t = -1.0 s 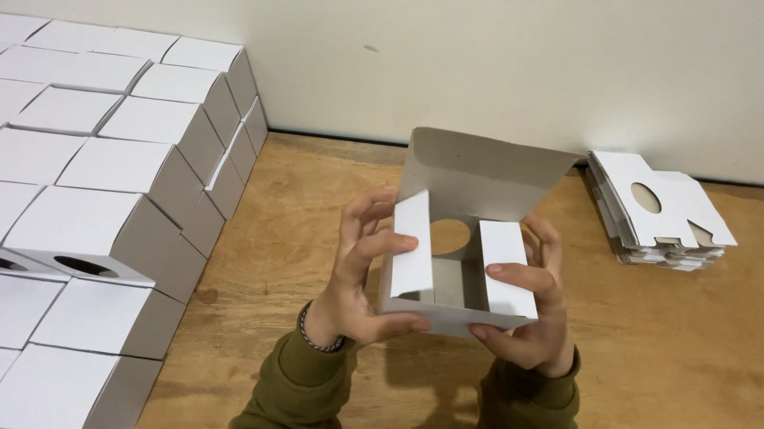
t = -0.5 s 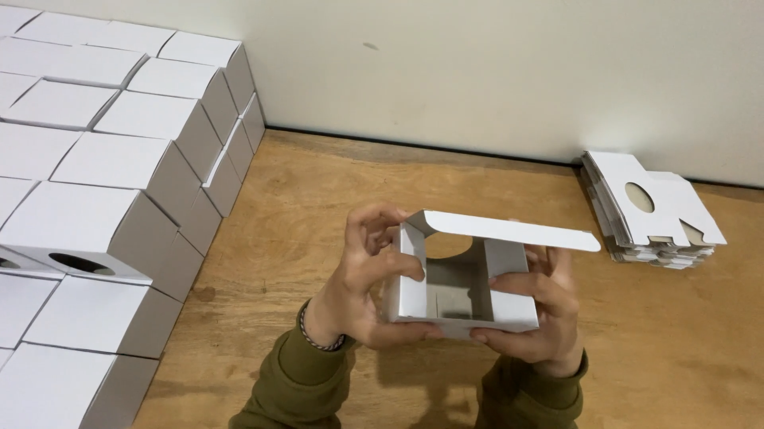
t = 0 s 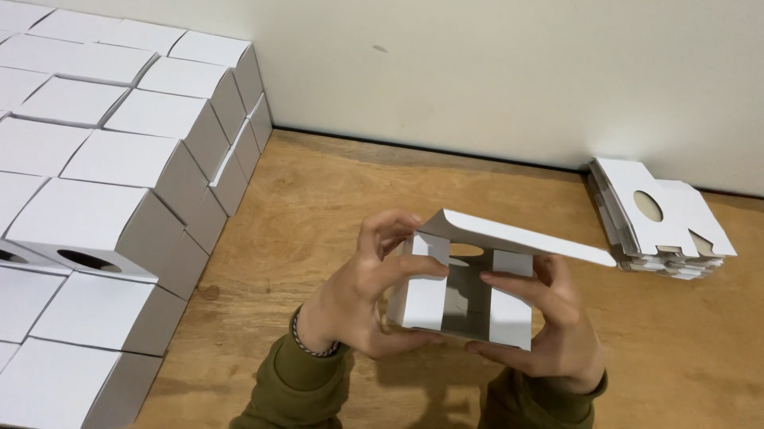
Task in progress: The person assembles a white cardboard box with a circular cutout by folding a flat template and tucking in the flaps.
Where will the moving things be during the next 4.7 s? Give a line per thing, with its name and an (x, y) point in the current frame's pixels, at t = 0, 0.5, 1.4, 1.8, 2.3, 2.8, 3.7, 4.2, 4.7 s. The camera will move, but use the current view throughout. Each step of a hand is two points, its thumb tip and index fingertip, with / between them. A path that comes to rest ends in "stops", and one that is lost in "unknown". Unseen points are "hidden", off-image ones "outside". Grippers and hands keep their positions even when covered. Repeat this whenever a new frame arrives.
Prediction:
white cardboard box with circular cutout: (466, 286) (458, 290) (474, 277) (498, 237) (473, 241) (481, 284) (458, 303) stops
left hand: (435, 337)/(441, 276) (432, 330)/(445, 293) (447, 319)/(434, 227) (458, 302)/(444, 212) (456, 310)/(426, 231) (451, 354)/(453, 274) (455, 367)/(467, 281) (452, 367)/(458, 286) (454, 363)/(471, 277)
right hand: (468, 343)/(486, 274) (461, 343)/(469, 278) (481, 342)/(548, 252) (457, 312)/(587, 234) (572, 298)/(567, 241) (619, 358)/(589, 315) (478, 398)/(461, 318) (453, 377)/(457, 316) (442, 369)/(453, 315)

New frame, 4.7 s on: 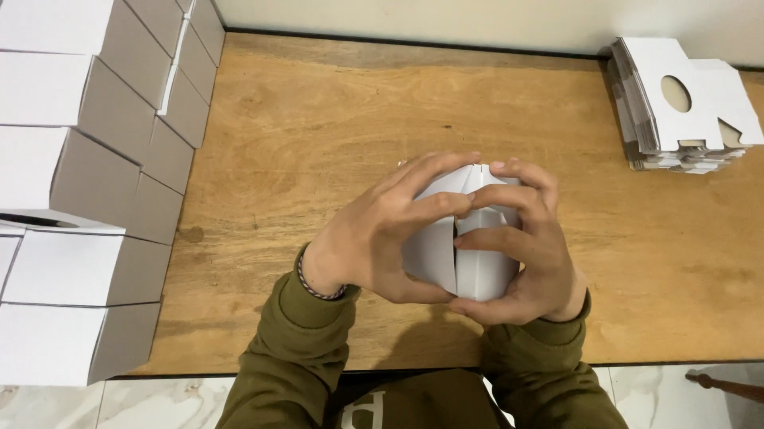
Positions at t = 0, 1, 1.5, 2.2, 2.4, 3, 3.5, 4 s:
white cardboard box with circular cutout: (461, 232) (454, 157) (460, 153) (497, 258) (517, 213) (497, 204) (387, 193) outside
left hand: (462, 298)/(482, 205) (463, 245)/(435, 152) (474, 245)/(426, 159) (395, 239)/(460, 162) (418, 179)/(406, 123) (435, 268)/(424, 143) (312, 279)/(293, 205) outside
right hand: (448, 305)/(459, 247) (451, 251)/(474, 210) (451, 252)/(471, 209) (571, 264)/(578, 139) (565, 278)/(602, 165) (533, 261)/(578, 169) (429, 260)/(472, 194) (150, 399)/(80, 327)

